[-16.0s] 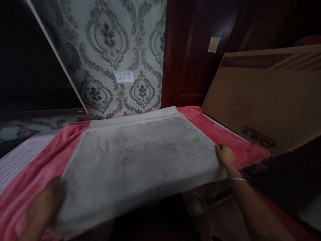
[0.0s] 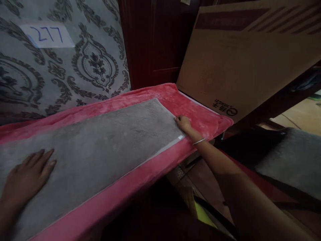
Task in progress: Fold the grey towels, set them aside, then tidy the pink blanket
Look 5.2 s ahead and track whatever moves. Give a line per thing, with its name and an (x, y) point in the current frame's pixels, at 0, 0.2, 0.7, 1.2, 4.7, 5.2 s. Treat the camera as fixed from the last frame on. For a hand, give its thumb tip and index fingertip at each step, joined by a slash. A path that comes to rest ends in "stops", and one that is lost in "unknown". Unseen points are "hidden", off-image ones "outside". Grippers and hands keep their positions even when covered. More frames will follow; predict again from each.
grey towel: (93, 151) (92, 150) (87, 157) (81, 162) (138, 144) (135, 144)
left hand: (52, 163)/(52, 150) (51, 161)/(50, 151) (47, 163)/(46, 162) (112, 166)/(115, 159) (119, 141)/(119, 130) (63, 165)/(65, 157)
right hand: (175, 119)/(175, 121) (177, 118)/(177, 123) (178, 122)/(178, 125) (175, 124)/(179, 124) (128, 135)/(123, 135) (130, 137)/(124, 125)

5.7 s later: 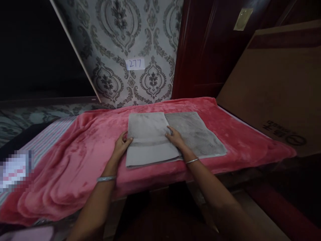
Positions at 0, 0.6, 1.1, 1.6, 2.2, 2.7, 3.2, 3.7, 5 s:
grey towel: (171, 138) (171, 138) (169, 138) (166, 138) (160, 140) (161, 139) (162, 136) (163, 135) (170, 136)
left hand: (133, 138)/(127, 132) (134, 141)/(129, 131) (132, 138)/(125, 130) (133, 130)/(129, 122) (165, 122)/(162, 116) (166, 123)/(163, 117) (167, 122)/(164, 116) (168, 121)/(166, 117) (166, 143)/(165, 134)
right hand: (166, 135)/(166, 126) (166, 136)/(166, 127) (165, 136)/(165, 127) (177, 128)/(175, 122) (191, 113)/(192, 109) (193, 111)/(193, 112) (198, 117)/(197, 118) (209, 132)/(211, 134) (215, 135)/(208, 136)

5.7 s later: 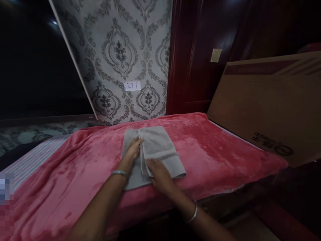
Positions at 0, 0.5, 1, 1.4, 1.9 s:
left hand: (145, 138)/(144, 135) (143, 138)/(143, 132) (144, 140)/(143, 137) (142, 144)/(142, 138) (142, 143)/(143, 136)
right hand: (152, 178)/(143, 163) (148, 176)/(140, 166) (151, 179)/(144, 166) (148, 179)/(141, 167) (142, 182)/(140, 171)

